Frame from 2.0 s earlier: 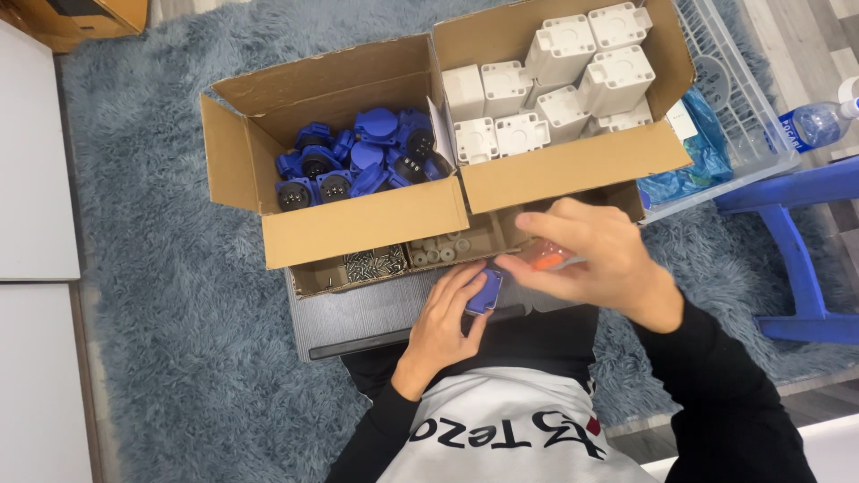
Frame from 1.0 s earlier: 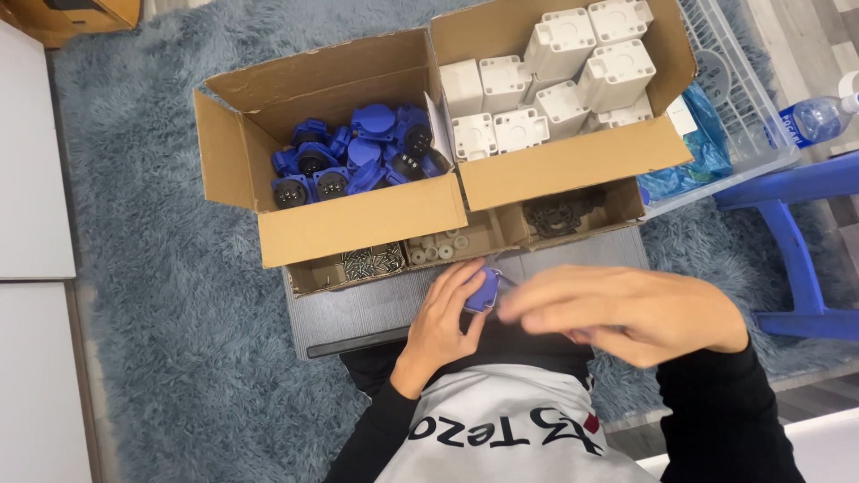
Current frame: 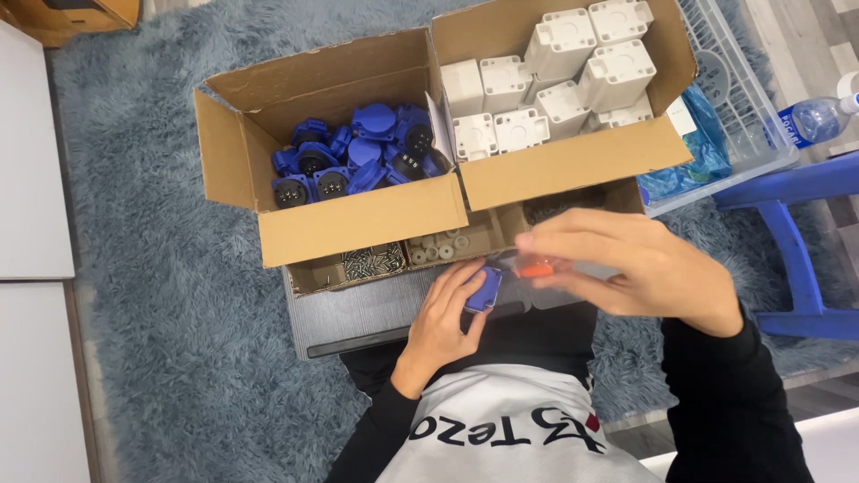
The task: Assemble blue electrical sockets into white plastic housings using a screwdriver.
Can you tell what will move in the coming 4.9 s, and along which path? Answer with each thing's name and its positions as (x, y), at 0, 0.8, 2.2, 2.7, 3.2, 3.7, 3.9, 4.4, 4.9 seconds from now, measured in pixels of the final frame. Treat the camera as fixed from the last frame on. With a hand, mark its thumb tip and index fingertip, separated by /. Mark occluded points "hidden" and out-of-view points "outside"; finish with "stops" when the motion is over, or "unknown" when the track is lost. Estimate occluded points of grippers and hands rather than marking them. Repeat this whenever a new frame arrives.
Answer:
orange-handled screwdriver: (532, 268) (537, 261) (553, 265) (436, 261) (437, 257) (523, 267) (535, 269) (546, 268) (567, 273)
white housing with blue socket: (483, 288) (484, 289) (474, 291) (472, 299) (466, 296) stops
small metal screw: hidden hidden hidden hidden hidden hidden (371, 287) (380, 290) (425, 306)
left hand: (486, 305)/(485, 275) (490, 306)/(484, 276) (480, 311)/(475, 276) (483, 308)/(474, 281) (487, 318)/(475, 281) (374, 310)/(343, 283) (385, 301)/(366, 276) (382, 292)/(376, 285) (429, 307)/(428, 300)
right hand: (542, 287)/(521, 242) (549, 270)/(519, 237) (566, 274)/(594, 232) (430, 269)/(431, 258) (434, 264)/(449, 242) (560, 271)/(604, 248) (587, 272)/(629, 251) (602, 269)/(640, 247) (620, 277)/(676, 213)

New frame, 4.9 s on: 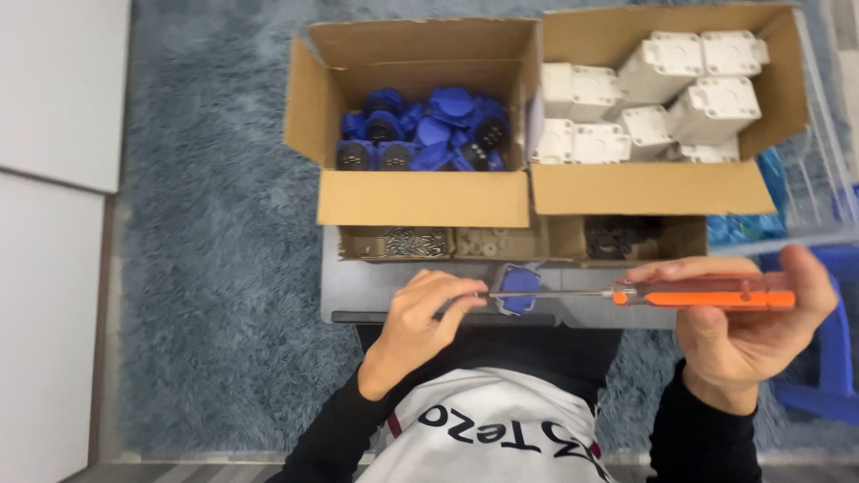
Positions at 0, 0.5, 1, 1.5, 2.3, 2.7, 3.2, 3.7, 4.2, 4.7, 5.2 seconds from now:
orange-handled screwdriver: (644, 293) (687, 293) (658, 271) (616, 267) (616, 257) (618, 267) (617, 268) (625, 265) (635, 274) (635, 284) (627, 272)
white housing with blue socket: (517, 288) (526, 291) (534, 289) (533, 289) (531, 288) (536, 290) (534, 291) (537, 290) (539, 294) (537, 302) (538, 301)
small metal screw: (483, 294) (569, 298) hidden hidden hidden hidden hidden hidden hidden hidden hidden
left hand: (479, 296)/(482, 289) (513, 311)/(539, 293) (549, 313)/(535, 278) (538, 307)/(531, 278) (538, 306)/(528, 277) (542, 307)/(530, 278) (541, 308)/(530, 280) (546, 307)/(531, 280) (547, 312)/(535, 283) (552, 322)/(535, 290) (554, 322)/(536, 288)
right hand: (701, 308)/(791, 255) (726, 309)/(791, 267) (670, 286)/(722, 243) (623, 293)/(650, 244) (635, 280)/(633, 221) (609, 286)/(624, 235) (572, 265)/(626, 231) (625, 293)/(620, 235) (587, 271)/(639, 227) (656, 298)/(638, 242) (597, 273)/(616, 233)

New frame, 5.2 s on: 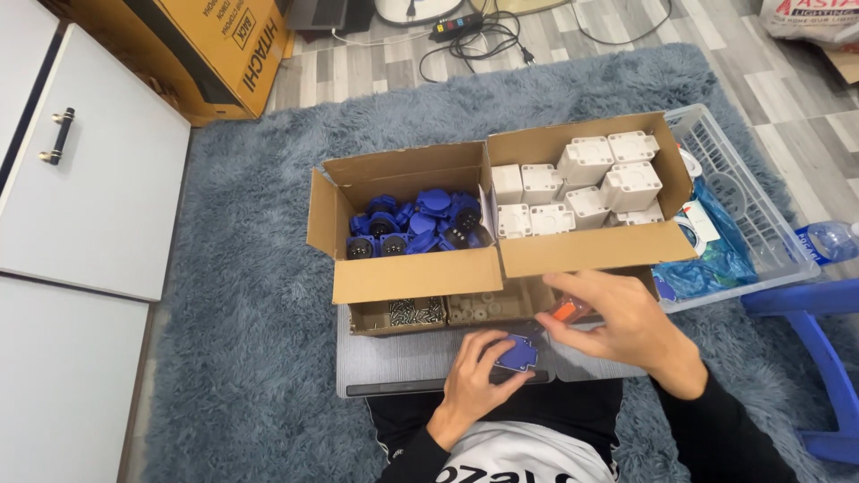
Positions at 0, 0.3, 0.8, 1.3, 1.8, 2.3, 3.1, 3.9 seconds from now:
orange-handled screwdriver: (562, 313) (557, 313) (557, 311) (559, 318) (558, 321) (559, 313) (565, 340) (610, 330)
right hand: (542, 317)/(546, 284) (561, 335)/(540, 288) (544, 326)/(542, 286) (535, 325)/(545, 293) (556, 340)/(544, 298) (572, 327)/(540, 296) (553, 362)/(553, 336) (596, 334)/(587, 312)

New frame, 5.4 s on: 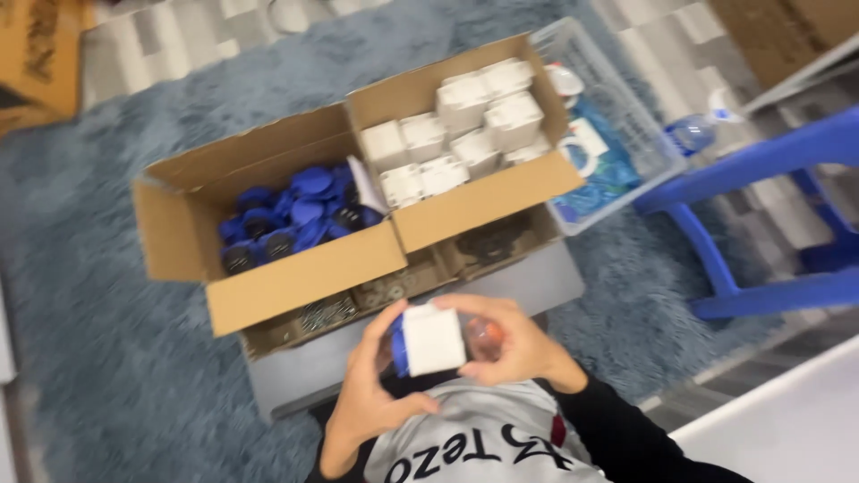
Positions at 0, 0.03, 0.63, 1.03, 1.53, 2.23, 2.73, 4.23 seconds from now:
orange-handled screwdriver: (485, 335) (482, 340) (477, 336) (477, 342) (482, 341) (481, 341) (483, 341) (608, 164)
white housing with blue socket: (428, 341) (425, 344) (424, 340) (423, 343) (428, 346) (433, 344) (439, 349) (589, 173)
left hand: (433, 402)/(403, 304) (425, 399)/(402, 304) (439, 364)/(403, 306) (434, 376)/(404, 311) (440, 376)/(413, 301) (437, 379)/(425, 312) (433, 370)/(441, 347) (387, 341)/(372, 327)
right hand: (459, 368)/(438, 305) (458, 370)/(436, 307) (449, 362)/(425, 308) (453, 376)/(430, 292) (456, 367)/(441, 312) (455, 363)/(440, 313) (457, 363)/(441, 320) (591, 178)/(608, 179)

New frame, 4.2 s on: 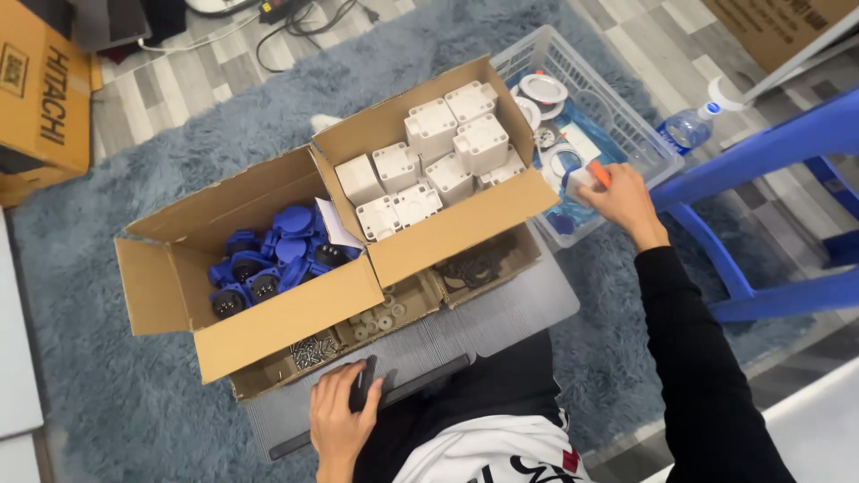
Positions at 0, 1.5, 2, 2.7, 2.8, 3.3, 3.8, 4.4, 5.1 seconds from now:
orange-handled screwdriver: (599, 174) (499, 303) (363, 396) (386, 364) (385, 362) (383, 368) (356, 361) stops
white housing with blue socket: (580, 185) (556, 221) stops
blue socket with black back: (330, 256) (330, 256) (330, 256) (332, 248) (326, 242) (307, 309) (341, 387) (359, 388) (350, 364)
left hand: (379, 379)/(362, 366) (340, 415)/(330, 404) (291, 291)/(289, 263) (335, 262)/(330, 247) (327, 260)/(322, 240) (296, 342)/(263, 315) (310, 403)/(327, 355) (359, 418)/(336, 370) (370, 386)/(326, 341)
right hand: (582, 190)/(600, 190) (548, 288)/(545, 263) (403, 382)/(396, 374) (409, 363)/(400, 357) (407, 362)/(400, 357) (407, 367)/(395, 358) (437, 365)/(426, 365) (459, 268)/(465, 252) (475, 264)/(474, 262)

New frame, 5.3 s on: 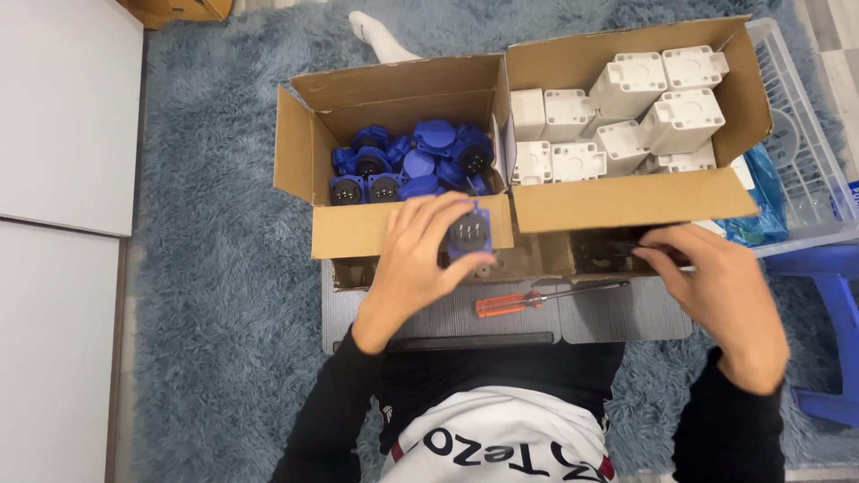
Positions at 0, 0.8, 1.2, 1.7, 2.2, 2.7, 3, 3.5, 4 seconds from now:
blue socket with black back: (468, 232) (471, 222) (465, 330) (456, 310) (488, 300) (493, 298) stops
black rubber gasket: (623, 250) (550, 257) (537, 317) (497, 325) (509, 319) (499, 310) stops
left hand: (496, 262)/(470, 205) (495, 248)/(473, 198) (486, 359)/(470, 312) (476, 331)/(458, 294) (497, 328)/(482, 287) (487, 322)/(491, 322) stops
right hand: (643, 255)/(645, 247) (575, 270)/(579, 255) (559, 324)/(562, 317) (517, 335)/(516, 327) (525, 333)/(525, 329) (512, 319)/(511, 320) stops

